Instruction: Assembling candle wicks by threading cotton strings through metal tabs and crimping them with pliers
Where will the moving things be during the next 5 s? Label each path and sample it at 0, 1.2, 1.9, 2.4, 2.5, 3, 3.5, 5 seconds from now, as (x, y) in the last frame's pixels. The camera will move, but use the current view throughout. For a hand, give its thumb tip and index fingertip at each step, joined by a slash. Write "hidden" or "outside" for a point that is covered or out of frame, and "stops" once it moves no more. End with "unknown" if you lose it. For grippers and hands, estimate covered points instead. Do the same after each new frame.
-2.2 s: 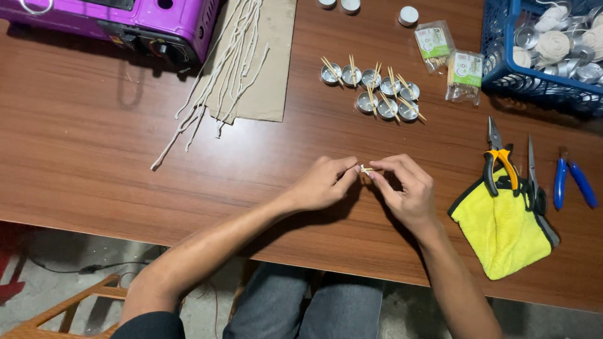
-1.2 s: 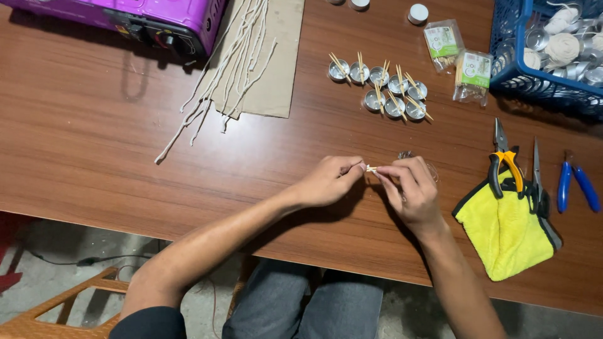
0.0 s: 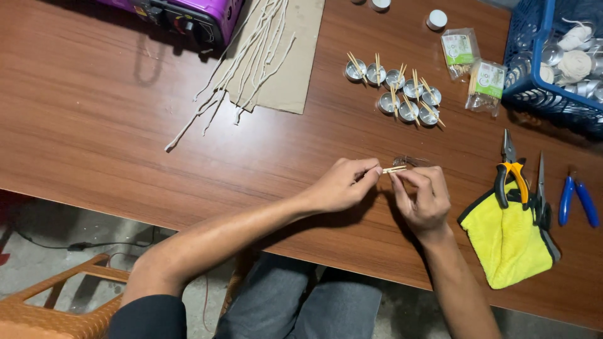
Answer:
toothpick pair with wick: (391, 169) (385, 176) (386, 183) (383, 171) (384, 168) (387, 170) (387, 158) (394, 186)
coil of thin wire: (409, 161) (405, 162) (404, 166) (406, 166) (407, 166) (409, 167) (419, 170) (422, 153)
left hand: (376, 172)/(369, 184) (376, 174)/(370, 185) (378, 184)/(376, 190) (377, 170)/(364, 183) (375, 169)/(363, 182) (378, 169)/(363, 183) (376, 159)/(366, 175) (382, 185)/(369, 196)
right hand: (392, 173)/(399, 171) (391, 178)/(391, 171) (390, 187)/(390, 182) (388, 174)/(392, 167) (390, 173)/(394, 166) (389, 173)/(392, 173) (391, 174)/(391, 168) (402, 180)/(394, 175)

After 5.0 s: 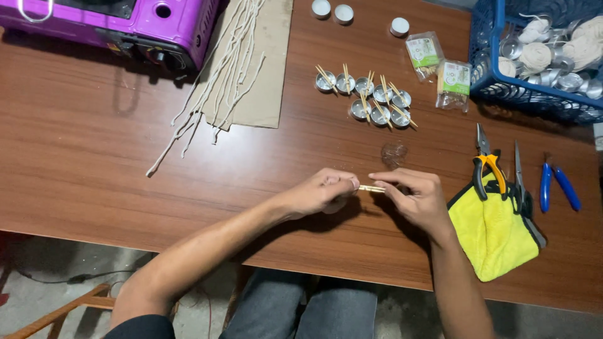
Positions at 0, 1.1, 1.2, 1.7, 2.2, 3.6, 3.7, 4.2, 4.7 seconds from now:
toothpick pair with wick: (369, 188) (369, 198) (367, 190) (362, 174) (367, 169) stops
blue-handled wire cutters: (553, 181) (553, 181) (553, 181) (553, 181) (553, 181) (399, 206) (397, 204) (392, 201) (388, 200)
left hand: (358, 189)/(345, 201) (359, 191)/(342, 204) (358, 185)/(343, 200) (352, 171)/(343, 187) (353, 169)/(345, 184) stops
right hand: (378, 182)/(370, 179) (377, 181)/(372, 181) (379, 180)/(374, 181) (373, 191)/(364, 185) (491, 151)/(487, 152) (388, 213)/(395, 205) (384, 211)/(393, 207) (380, 207)/(390, 205) (378, 206)/(388, 205)

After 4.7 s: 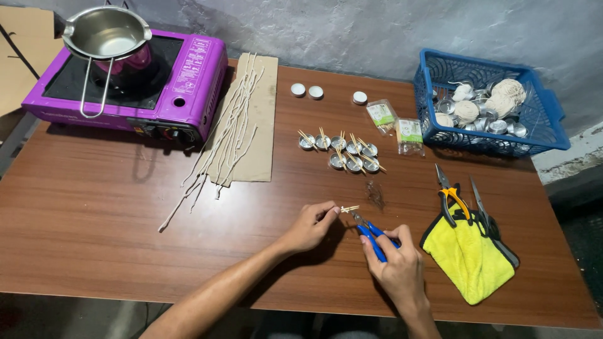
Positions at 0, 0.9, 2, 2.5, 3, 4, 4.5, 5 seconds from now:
coil of thin wire: (375, 194) (375, 194) (425, 173) (484, 167) (476, 168) (461, 170) stops
blue-handled wire cutters: (371, 234) (506, 204) (504, 208) stops
green-label toothpick packet: (382, 116) (382, 116) (382, 116) (382, 116) (382, 116) (384, 126) (385, 131) (385, 131)
right hand: (363, 241)/(372, 239) (502, 208)/(503, 220) (442, 173)/(442, 170) (517, 151)/(511, 154) (466, 163)/(484, 148) (396, 157)/(392, 144) (437, 202)/(455, 205) (457, 199)/(467, 209)

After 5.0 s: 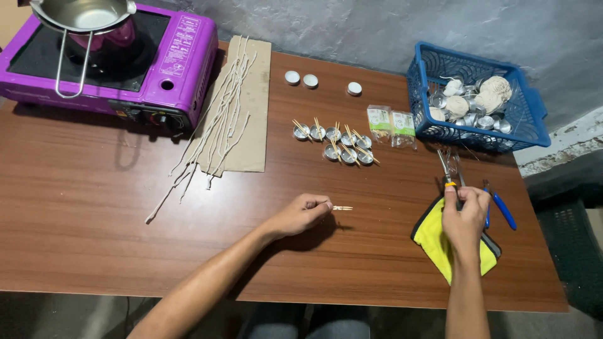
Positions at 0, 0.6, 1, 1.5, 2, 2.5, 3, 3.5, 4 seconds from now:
toothpick pair with wick: (340, 208) (327, 197) (327, 194) (327, 195) (329, 197) stops
orange and black needle-nose pliers: (450, 185) (391, 170) (396, 172) (369, 197) (366, 201) stops
left hand: (332, 204)/(320, 217) (318, 194)/(310, 203) (317, 191)/(310, 202) (318, 194)/(308, 206) stops
right hand: (447, 191)/(456, 201) (409, 171)/(405, 195) (394, 183)/(379, 170) (363, 211)/(378, 210) (360, 212)/(373, 212) (361, 214)/(375, 215) (363, 214)/(377, 215) (365, 212)/(380, 215) (362, 213)/(376, 212)

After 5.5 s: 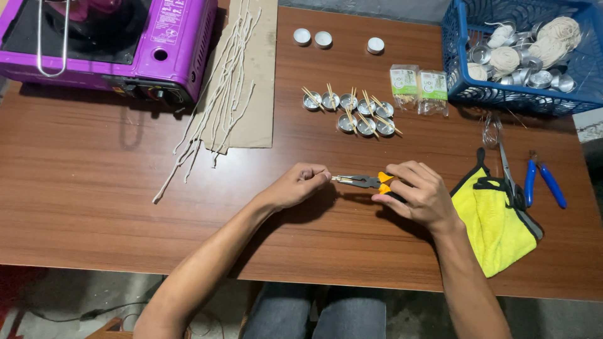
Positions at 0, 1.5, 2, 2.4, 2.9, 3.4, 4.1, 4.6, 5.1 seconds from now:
toothpick pair with wick: (340, 179) (341, 177) (340, 175) (334, 159) (327, 150) (330, 150) (337, 157) (337, 159) (340, 163)
orange and black needle-nose pliers: (382, 183) (383, 180) (383, 178) (384, 171) (357, 181) (361, 182) (357, 184) (358, 186) (360, 190)
left hand: (330, 177)/(320, 190) (329, 171)/(320, 188) (330, 169)/(317, 187) (319, 156)/(313, 177) (314, 152)/(319, 173) (316, 152)/(320, 174) (326, 158)/(326, 178) (326, 159)/(326, 179) (329, 162)/(331, 183)
right hand: (374, 195)/(395, 193) (377, 191)/(399, 191) (374, 193)/(397, 188) (379, 187)/(390, 188) (372, 194)/(347, 184) (371, 192)/(355, 192) (367, 193)/(348, 189) (366, 194)/(359, 206) (361, 200)/(350, 198)

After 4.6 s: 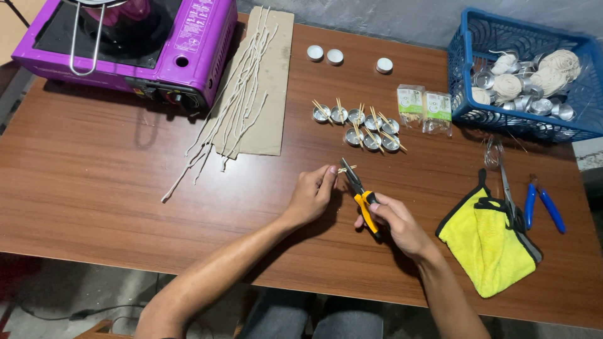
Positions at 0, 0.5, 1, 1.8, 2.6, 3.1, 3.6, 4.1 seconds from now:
toothpick pair with wick: (345, 169) (348, 173) (350, 175) (350, 175) (351, 175) (349, 175) (355, 187) (364, 201)
orange and black needle-nose pliers: (364, 197) (366, 201) (365, 205) (363, 205) (364, 205) (378, 196) (416, 179) (388, 194)
left hand: (334, 169)/(333, 188) (337, 172)/(337, 193) (338, 174)/(338, 194) (341, 174)/(336, 193) (339, 173)/(335, 194) (338, 174)/(331, 194) (345, 182)/(332, 200) (355, 200)/(343, 211)
right hand: (371, 205)/(364, 216) (366, 210)/(355, 209) (366, 230)/(353, 221) (369, 234)/(341, 218) (369, 233)/(342, 211) (385, 226)/(360, 192) (408, 198)/(403, 172) (363, 204)/(370, 188)

